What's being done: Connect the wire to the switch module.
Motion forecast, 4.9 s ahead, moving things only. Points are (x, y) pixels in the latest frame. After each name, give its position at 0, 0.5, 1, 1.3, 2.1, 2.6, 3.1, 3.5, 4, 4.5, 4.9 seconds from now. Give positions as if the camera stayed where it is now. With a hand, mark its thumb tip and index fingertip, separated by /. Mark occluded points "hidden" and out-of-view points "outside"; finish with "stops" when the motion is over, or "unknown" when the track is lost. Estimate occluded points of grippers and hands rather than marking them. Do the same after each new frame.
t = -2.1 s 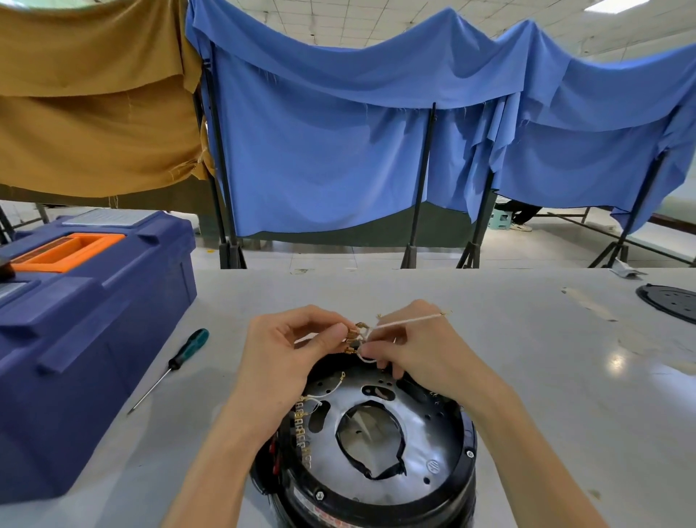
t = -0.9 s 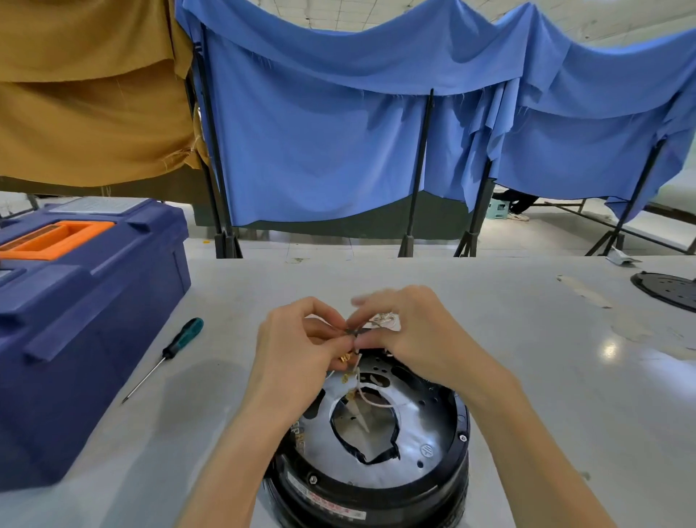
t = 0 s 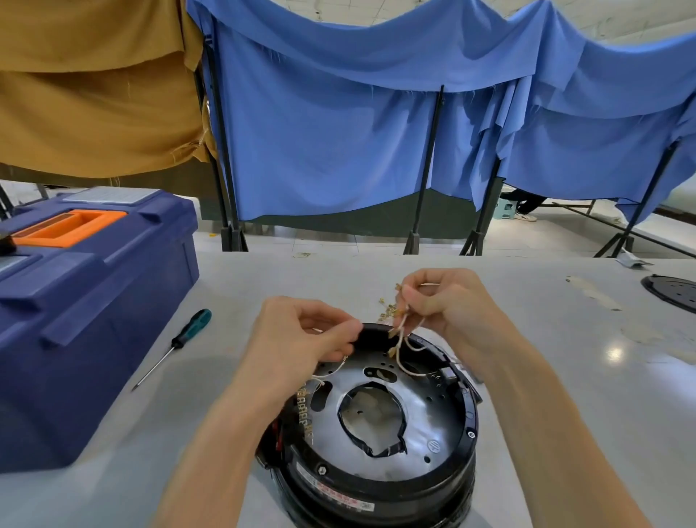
white wire with several brass connectors: (401, 340) (360, 413) (336, 431) (331, 427) (323, 425) (321, 423) (321, 425) (319, 421) (318, 429) stops
left hand: (359, 327)/(357, 330) (302, 367)/(270, 393) (300, 367)/(265, 403) (298, 366)/(263, 407) (297, 368)/(264, 401) (296, 366)/(267, 389) (296, 367)/(267, 392) (297, 367)/(269, 391) (306, 379)/(264, 418) stops
right hand: (403, 302)/(402, 303) (343, 375)/(345, 389) (327, 403)/(330, 401) (320, 401)/(323, 397) (315, 397)/(316, 394) (327, 395)/(318, 387) (327, 377)/(314, 367) (328, 399)/(316, 384) (320, 393)/(331, 411) (309, 407)/(317, 413) (317, 404)/(318, 402)

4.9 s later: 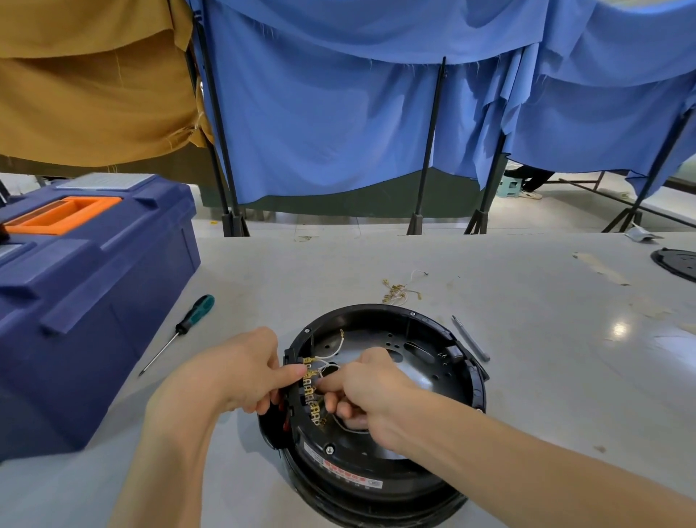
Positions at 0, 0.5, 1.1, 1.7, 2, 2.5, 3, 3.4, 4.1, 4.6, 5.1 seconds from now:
left hand: (307, 363)/(272, 401) (307, 363)/(269, 403) (308, 363)/(269, 404) (309, 363)/(270, 403) (309, 363)/(267, 405) (309, 364)/(269, 407) (309, 365)/(269, 408) (310, 367)/(269, 407) (311, 366)/(271, 405) (311, 374)/(275, 425) (311, 375)/(273, 427)
right hand: (322, 385)/(323, 383) (325, 381)/(325, 384) (320, 384)/(325, 388) (331, 381)/(322, 390) (332, 381)/(323, 390) (330, 381)/(325, 391) (329, 381)/(322, 391) (324, 393)/(333, 400) (323, 406)/(325, 406) (323, 404)/(323, 400) (333, 406)/(326, 401)

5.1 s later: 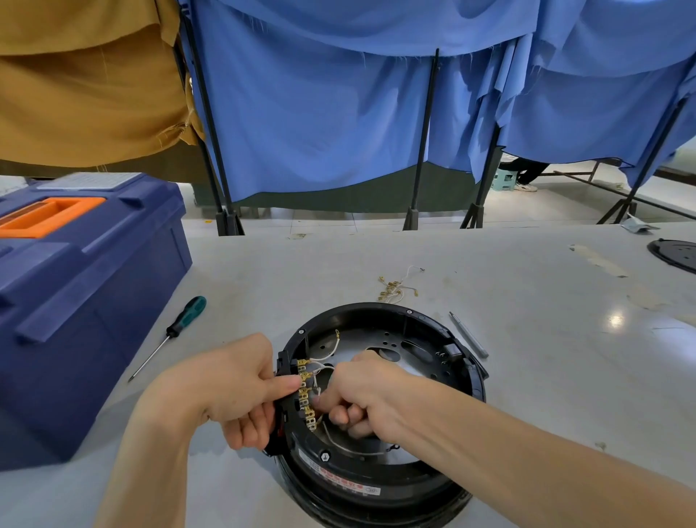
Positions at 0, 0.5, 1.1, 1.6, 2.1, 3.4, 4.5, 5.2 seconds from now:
white wire with several brass connectors: (320, 412) (320, 411) (322, 409) (318, 403) (320, 405) (316, 402) (318, 400) (315, 387)
left hand: (304, 378)/(265, 433) (304, 376)/(266, 430) (304, 380)/(270, 442) (300, 381)/(271, 447) (295, 383)/(272, 455) (295, 386)/(278, 450) stops
right hand: (328, 409)/(320, 404) (326, 411)/(317, 404) (327, 375)/(323, 382) (324, 425)/(319, 423) (328, 425)/(333, 428) (323, 424)/(337, 426) (326, 426)/(333, 428) (317, 409)/(329, 411)

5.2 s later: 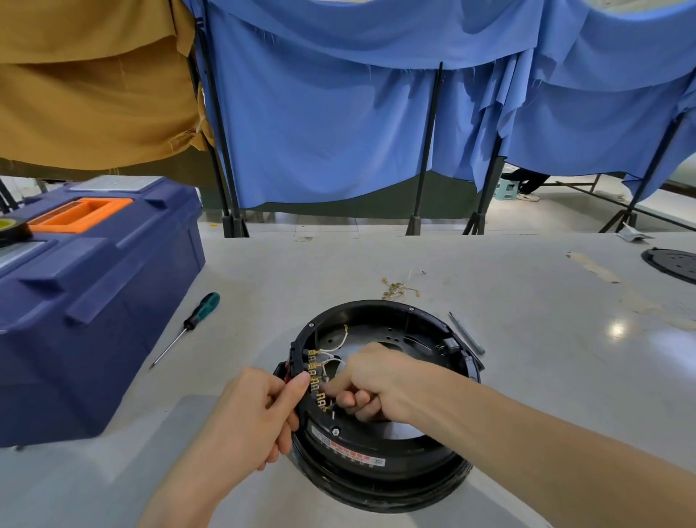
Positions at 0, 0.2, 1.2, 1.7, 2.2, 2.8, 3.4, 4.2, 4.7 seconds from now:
round black cooker base: (382, 397) (379, 391) (377, 390) (372, 385) (364, 387) (356, 396) stops
white wire with several brass connectors: (325, 372) (325, 369) (326, 372) (336, 360) (317, 357) (307, 366) (305, 366) (318, 361) (315, 359)
left hand: (308, 369)/(292, 426) (309, 366)/(294, 422) (317, 370)/(297, 399) (302, 363)/(283, 380) (403, 367)/(396, 366) (407, 351)/(408, 357) (407, 354)/(411, 361) (421, 353)/(414, 356) (423, 361)/(416, 356)
right hand: (326, 394)/(337, 394) (333, 386)/(336, 391) (332, 369)/(334, 384) (421, 301)/(415, 304) (428, 320)/(404, 311) (416, 318)/(407, 321) (403, 313)/(396, 313) stops

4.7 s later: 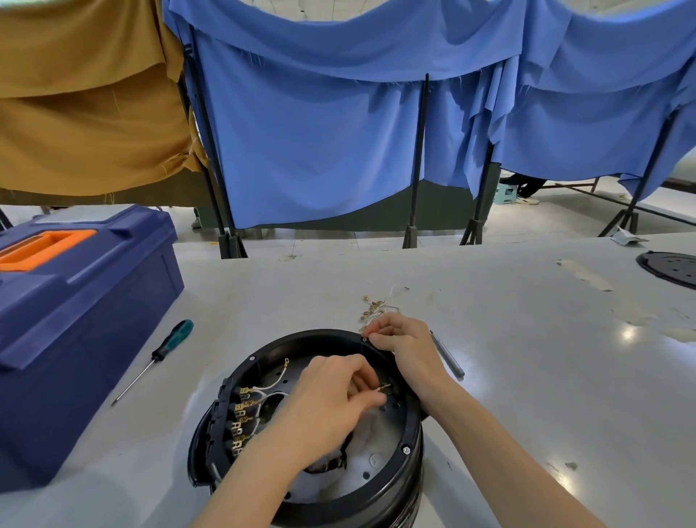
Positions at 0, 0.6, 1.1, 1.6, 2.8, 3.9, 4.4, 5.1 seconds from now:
white wire with several brass connectors: (272, 395) (289, 398) stops
white wire with ring terminal: hidden hidden hidden hidden (341, 309) (362, 312) (345, 316) (346, 421)
left hand: (389, 392)/(382, 387) (274, 343)/(278, 332) (276, 338)/(284, 329) (276, 337)/(287, 333) (320, 311)/(317, 293) (319, 331)/(318, 312) (304, 327)/(305, 333) (236, 389)/(205, 424)
right hand: (372, 340)/(364, 338) (380, 345)/(366, 344) (381, 321)/(372, 312) (378, 331)/(375, 330) (358, 283)/(361, 294) (333, 327)/(337, 332) (308, 330)/(318, 329) (272, 401)/(277, 410)

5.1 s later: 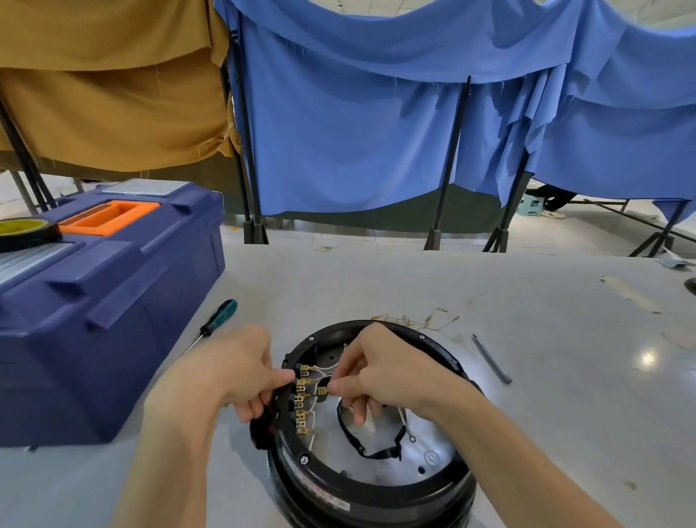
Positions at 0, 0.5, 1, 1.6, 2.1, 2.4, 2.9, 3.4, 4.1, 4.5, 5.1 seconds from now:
white wire with ring terminal: (401, 414) (381, 416) (385, 414) (384, 414) (375, 413) (371, 415) (369, 392) stops
thin wire with four brass terminals: (400, 320) (400, 320) (400, 320) (400, 320) (400, 320) (400, 320) (400, 320) (400, 320) (388, 287) (375, 300) (378, 285)
left hand: (294, 370)/(267, 400) (292, 380)/(265, 410) (291, 381)/(266, 411) (295, 384)/(268, 409) (293, 383)/(266, 403) (292, 382)/(267, 394) (311, 322)/(291, 329) (329, 326)/(335, 317) (337, 310)/(325, 272) (337, 301)/(346, 297) (368, 286)/(369, 291)
right hand: (333, 385)/(337, 395) (311, 403)/(320, 408) (313, 400)/(318, 407) (312, 401)/(317, 407) (308, 403)/(313, 408) (307, 404)/(314, 405) (389, 312)/(388, 330) (452, 334)/(442, 320) (435, 297)/(436, 299) (432, 290)/(430, 294) (396, 273)/(388, 292)

